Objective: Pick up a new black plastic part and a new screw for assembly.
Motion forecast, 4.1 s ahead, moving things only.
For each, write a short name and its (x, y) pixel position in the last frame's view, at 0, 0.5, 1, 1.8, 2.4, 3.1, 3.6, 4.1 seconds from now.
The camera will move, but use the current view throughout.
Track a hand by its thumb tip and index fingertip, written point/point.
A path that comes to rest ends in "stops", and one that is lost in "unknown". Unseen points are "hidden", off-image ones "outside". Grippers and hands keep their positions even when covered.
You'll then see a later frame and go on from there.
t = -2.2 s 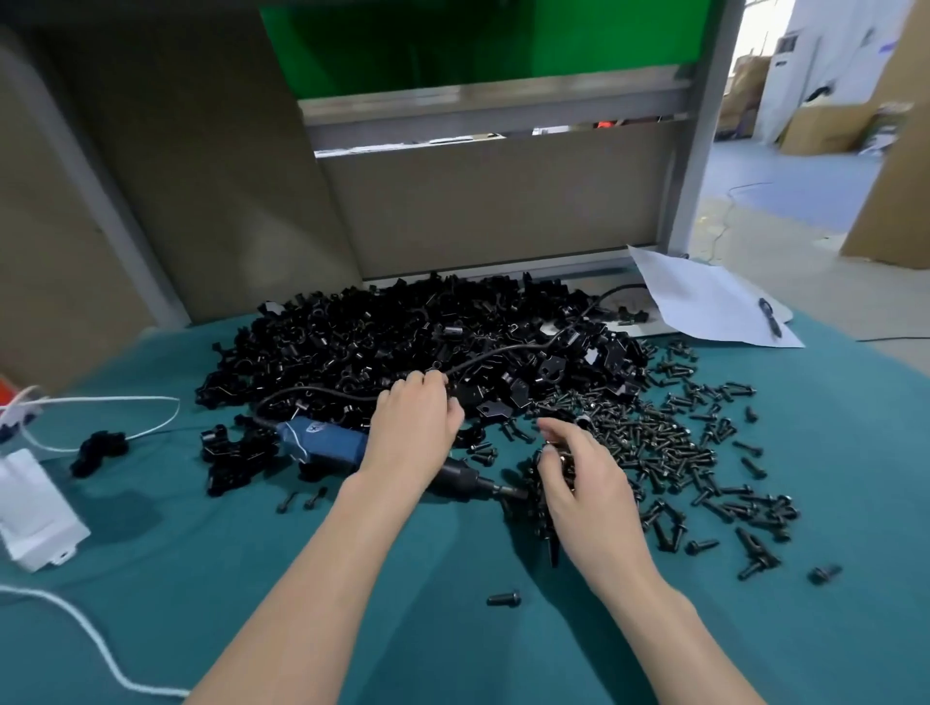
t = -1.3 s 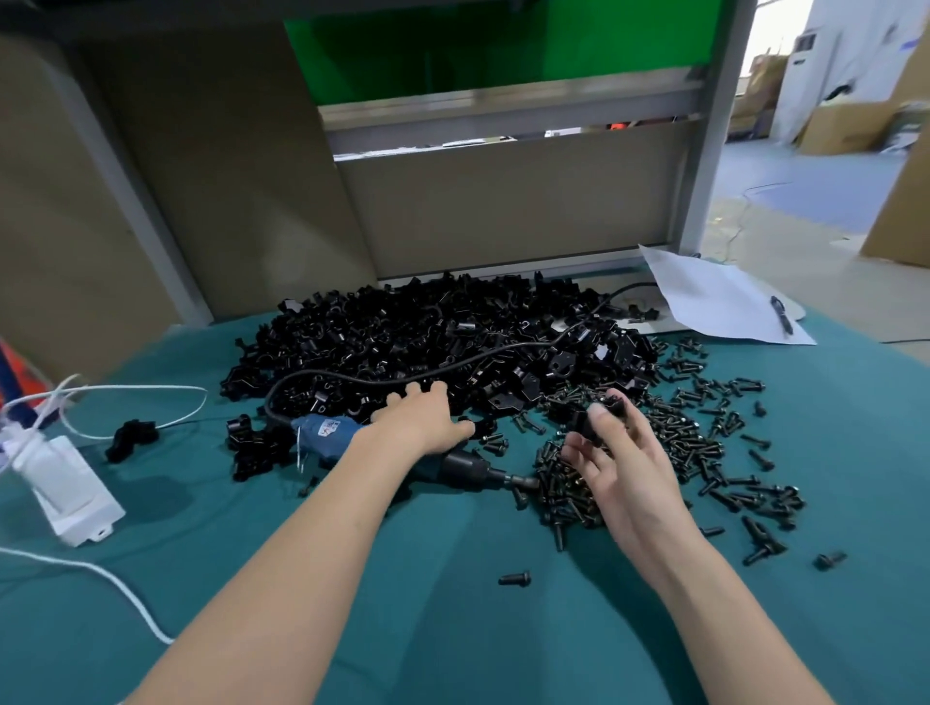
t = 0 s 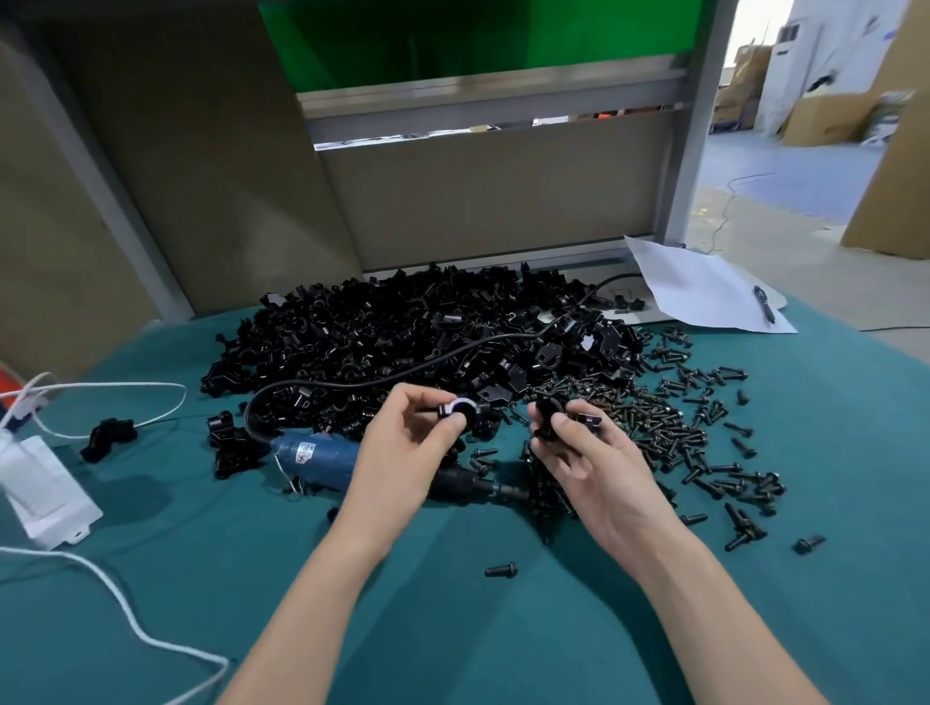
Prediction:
black plastic bracket: (561, 422) (519, 447) (508, 453) (511, 443) (517, 447) (547, 425) (613, 411) (603, 413)
black curved clamp piece: (459, 411) (483, 438) (469, 450) (489, 440) (499, 443) (537, 421) hidden hidden
left hand: (459, 416)/(448, 406) (487, 445)/(472, 439) (474, 447)/(490, 421) (504, 464)/(493, 417) (512, 470)/(503, 428) (499, 449)/(488, 406) (503, 449)/(512, 434) (457, 432)/(468, 430)
right hand: (557, 421)/(563, 407) (518, 441)/(502, 412) (489, 457)/(475, 421) (508, 439)/(501, 410) (513, 435)/(505, 405) (553, 415)/(545, 390) (628, 395)/(612, 383) (608, 399)/(601, 385)

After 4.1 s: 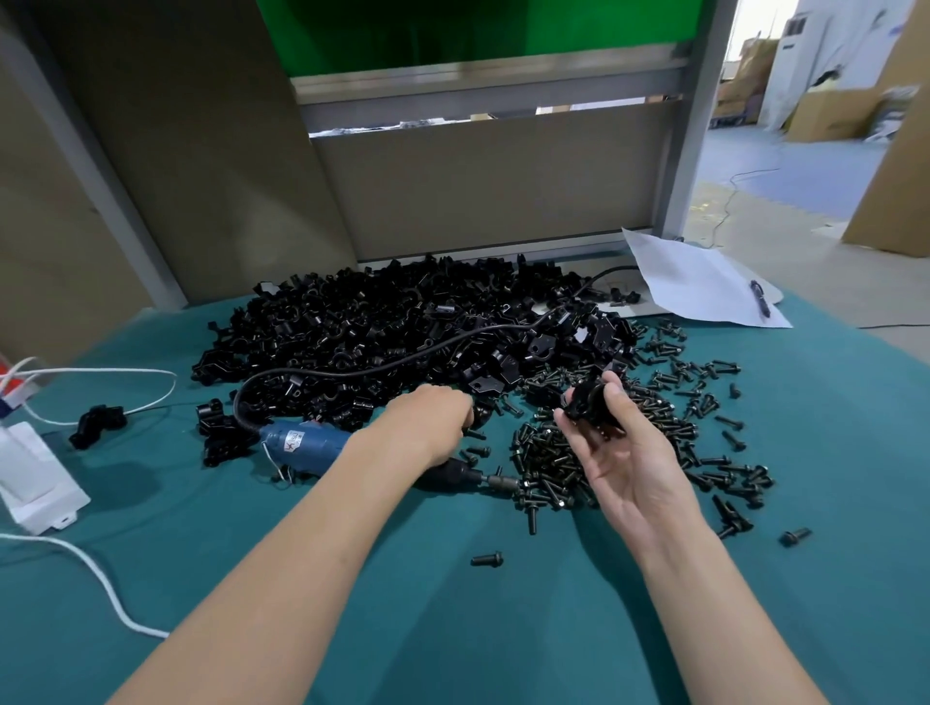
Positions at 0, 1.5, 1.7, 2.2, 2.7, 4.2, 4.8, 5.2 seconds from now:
black plastic bracket: (593, 404) (506, 454) (505, 454) (503, 457) (503, 456) (503, 459) (509, 459) (684, 394)
left hand: (447, 422)/(459, 421) (463, 444)/(473, 432) (461, 444)/(473, 424) (458, 435)/(462, 448) (461, 433)/(467, 461) (464, 448)/(462, 447) (467, 451)/(469, 448) (550, 425)/(557, 425)
right hand: (598, 390)/(591, 377) (486, 448)/(481, 415) (482, 453)/(478, 417) (480, 456)/(476, 419) (482, 452)/(479, 417) (479, 459)/(473, 422) (485, 460)/(479, 421) (699, 377)/(696, 364)

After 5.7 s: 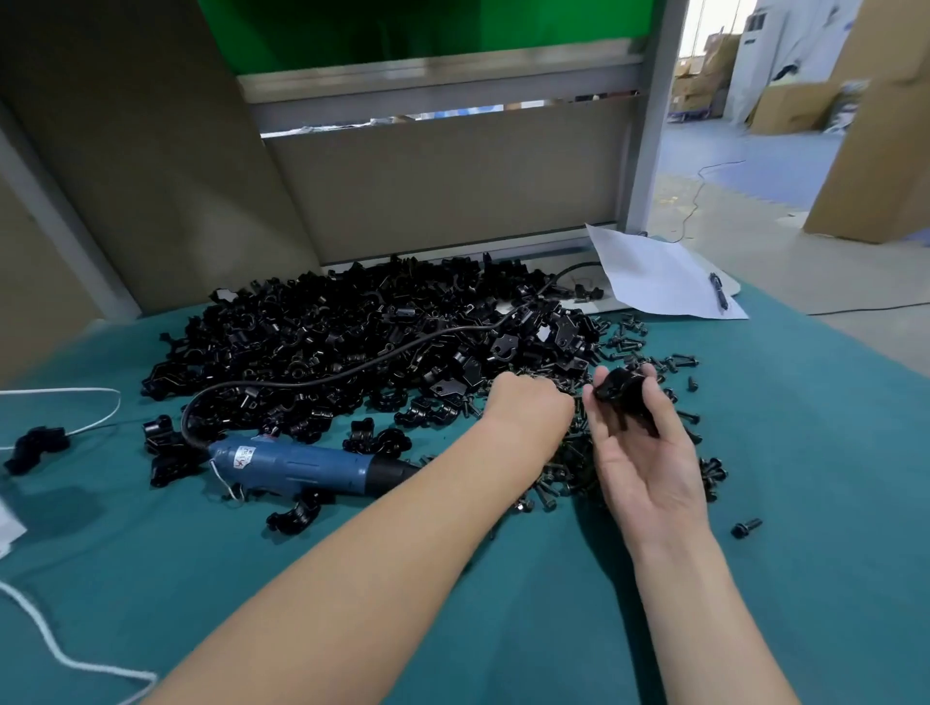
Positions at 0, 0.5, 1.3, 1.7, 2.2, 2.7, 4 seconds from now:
black plastic bracket: (626, 395) (506, 421) (472, 446) (470, 448) (472, 446) (468, 448) (486, 431)
dark metal screw: hidden (475, 433) (446, 465) (446, 464) (445, 465) (445, 468) hidden
left hand: (535, 418)/(545, 408) (466, 428)/(487, 421) (447, 466)/(450, 459) (452, 461)/(447, 473) (453, 465)/(449, 458) (451, 467)/(447, 462) (353, 441)/(346, 434)
right hand: (638, 380)/(636, 366) (510, 409)/(507, 383) (462, 434)/(459, 403) (461, 439)/(457, 406) (462, 435)/(457, 404) (456, 437)/(455, 404) (486, 422)/(486, 389)

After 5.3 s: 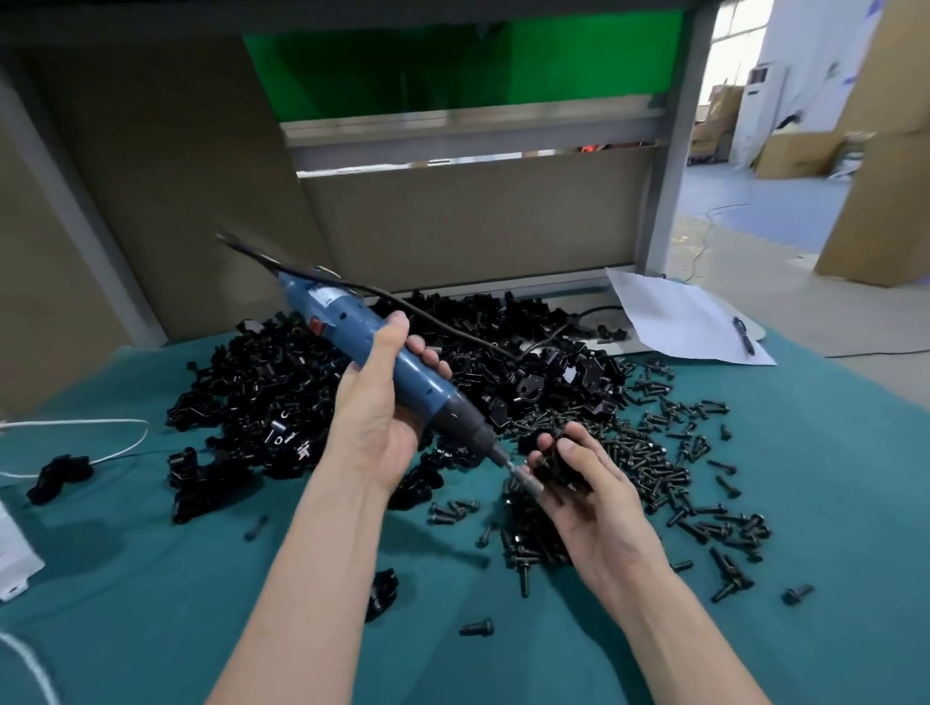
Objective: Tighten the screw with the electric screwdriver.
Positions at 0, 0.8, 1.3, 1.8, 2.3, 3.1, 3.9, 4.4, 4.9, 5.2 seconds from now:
blue electric screwdriver: (395, 363) (385, 389) (385, 390) (386, 391) (387, 390) (346, 413) (371, 414) (378, 422) stops
black plastic bracket: (564, 465) (543, 465) (545, 464) (545, 464) (548, 462) (552, 463) (542, 469) stops
left hand: (415, 319)/(407, 331) (395, 348)/(389, 361) (400, 354)/(391, 365) (403, 354)/(395, 364) (406, 357)/(397, 367) (342, 370)/(336, 383) (370, 373)/(367, 385) (376, 384)/(368, 396) stops
right hand: (557, 451)/(555, 427) (532, 453)/(535, 430) (533, 451)/(537, 430) (535, 449)/(536, 428) (539, 445)/(538, 425) (518, 463)/(521, 426) (507, 468)/(508, 437) (507, 464)/(511, 432) (507, 464)/(511, 431) (502, 472)/(503, 442)

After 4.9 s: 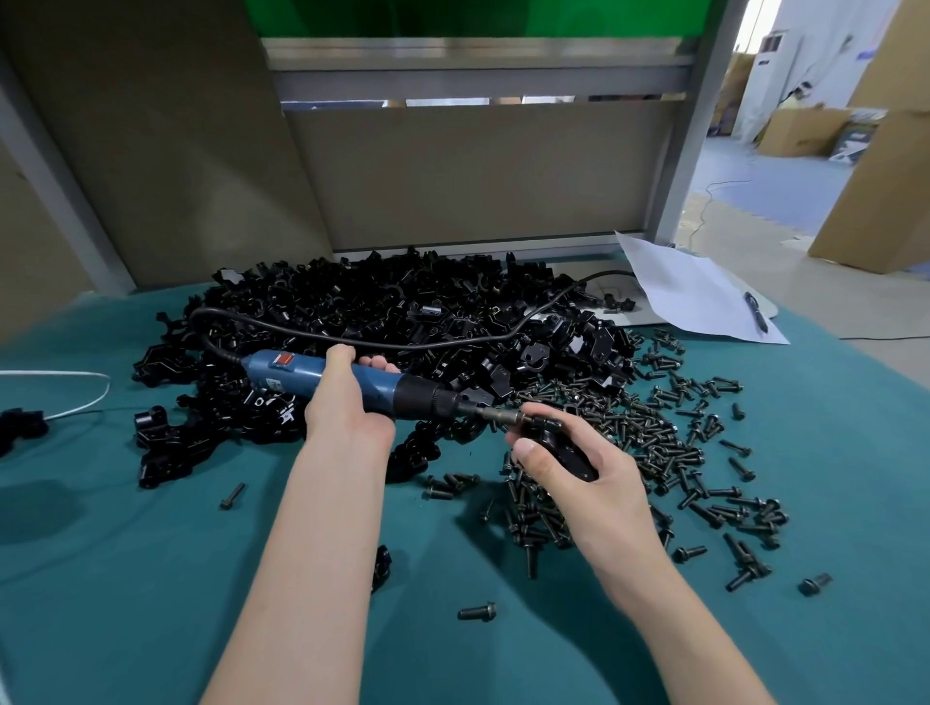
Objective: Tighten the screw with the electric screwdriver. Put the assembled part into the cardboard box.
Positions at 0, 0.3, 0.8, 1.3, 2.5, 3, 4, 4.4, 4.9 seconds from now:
blue electric screwdriver: (369, 388) (367, 385) (370, 383) (372, 384) (325, 444) (315, 430) stops
black plastic bracket: (558, 445) (554, 450) (556, 450) (556, 451) (579, 492) outside hidden hidden hidden
left hand: (370, 346)/(359, 360) (367, 344)/(359, 357) (370, 342)/(363, 355) (372, 344)/(363, 357) (333, 400)/(293, 386) outside (421, 566)/(398, 504) (454, 546)/(450, 498) (447, 481)/(453, 453)
right hand: (518, 440)/(523, 403) (511, 447)/(514, 415) (515, 444)/(517, 414) (513, 444)/(518, 414) (588, 436)/(555, 466) outside (500, 490)/(497, 452) (517, 462)/(507, 440) (558, 425)/(581, 378)

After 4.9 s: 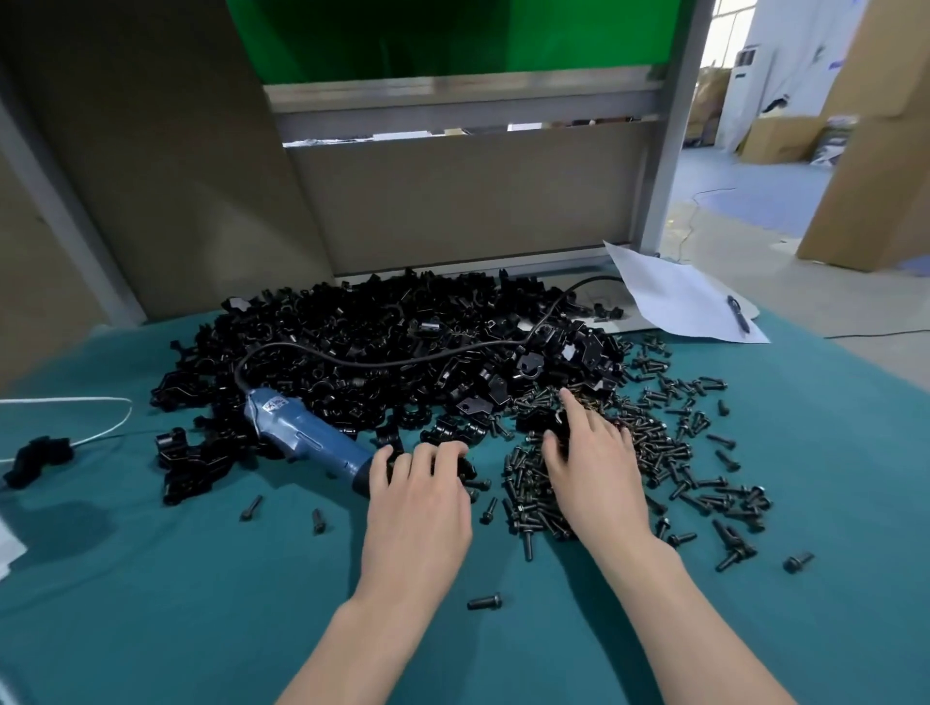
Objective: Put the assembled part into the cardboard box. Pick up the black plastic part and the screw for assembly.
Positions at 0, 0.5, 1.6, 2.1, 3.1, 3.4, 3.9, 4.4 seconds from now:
black plastic bracket: (542, 422) (550, 406) (508, 461) (506, 471) (512, 472) (508, 478) (516, 474) (519, 476)
black curved clamp piece: (462, 468) (463, 460) (448, 445) (473, 466) (486, 451) (483, 474) (498, 465) (500, 469)
left hand: (451, 484)/(456, 457) (461, 472)/(465, 442) (448, 455)/(456, 415) (478, 468)/(476, 442) (482, 471)/(490, 424) (468, 463)/(483, 447) (496, 478)/(499, 452) (496, 480)/(503, 450)
right hand: (553, 427)/(572, 382) (546, 419)/(547, 403) (519, 448)/(496, 441) (505, 470)/(487, 436) (508, 463)/(496, 432) (496, 467)/(489, 430) (506, 465)/(495, 428) (511, 465)/(497, 430)

